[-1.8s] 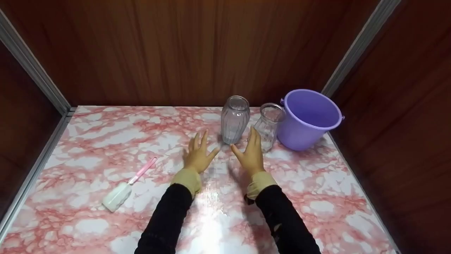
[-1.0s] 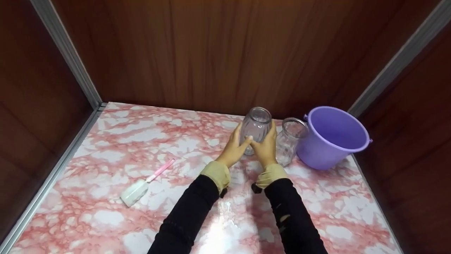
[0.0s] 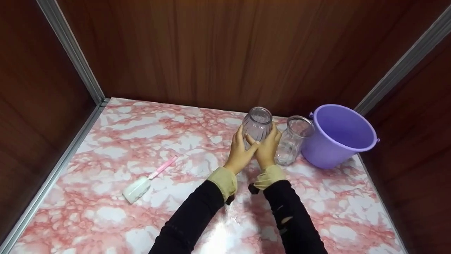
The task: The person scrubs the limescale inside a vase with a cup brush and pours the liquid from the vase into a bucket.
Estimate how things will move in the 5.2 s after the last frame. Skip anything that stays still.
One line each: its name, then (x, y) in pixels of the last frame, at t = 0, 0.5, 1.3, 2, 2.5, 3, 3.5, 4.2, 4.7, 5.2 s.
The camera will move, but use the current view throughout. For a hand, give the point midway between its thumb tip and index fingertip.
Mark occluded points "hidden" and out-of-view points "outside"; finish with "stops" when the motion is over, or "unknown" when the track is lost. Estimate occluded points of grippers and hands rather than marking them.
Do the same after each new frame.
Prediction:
ribbed purple-tinted glass vase: (256, 129) (252, 135) (242, 146) (235, 151) (234, 152) (231, 156) (230, 158) (227, 160) (225, 161) (217, 165)
left hand: (253, 131) (248, 139) (241, 141) (237, 145) (235, 146) (233, 150) (227, 151) (203, 152) (178, 159) (173, 159)
right hand: (263, 126) (257, 133) (246, 144) (239, 147) (239, 149) (237, 153) (235, 155) (232, 157) (231, 159) (222, 163)

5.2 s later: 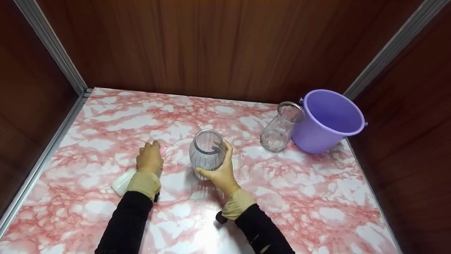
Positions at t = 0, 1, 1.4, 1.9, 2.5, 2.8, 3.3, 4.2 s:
pink-handled sponge cup brush: (136, 171) (142, 151) (146, 137) (150, 125) (188, 131) (200, 134) (209, 136) (206, 139)
left hand: (163, 150) (159, 129) (136, 115) (121, 114) (173, 116) (191, 120) (206, 123) (214, 124)

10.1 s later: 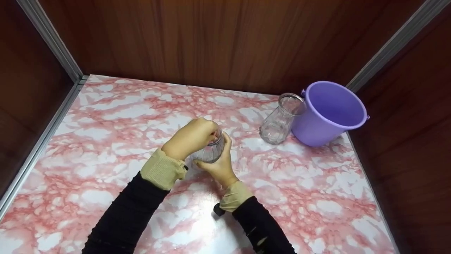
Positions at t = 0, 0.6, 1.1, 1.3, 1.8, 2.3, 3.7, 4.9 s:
left hand: (219, 136) (218, 134) (221, 124) (220, 123) (219, 129) (220, 128) (218, 130) (221, 134)

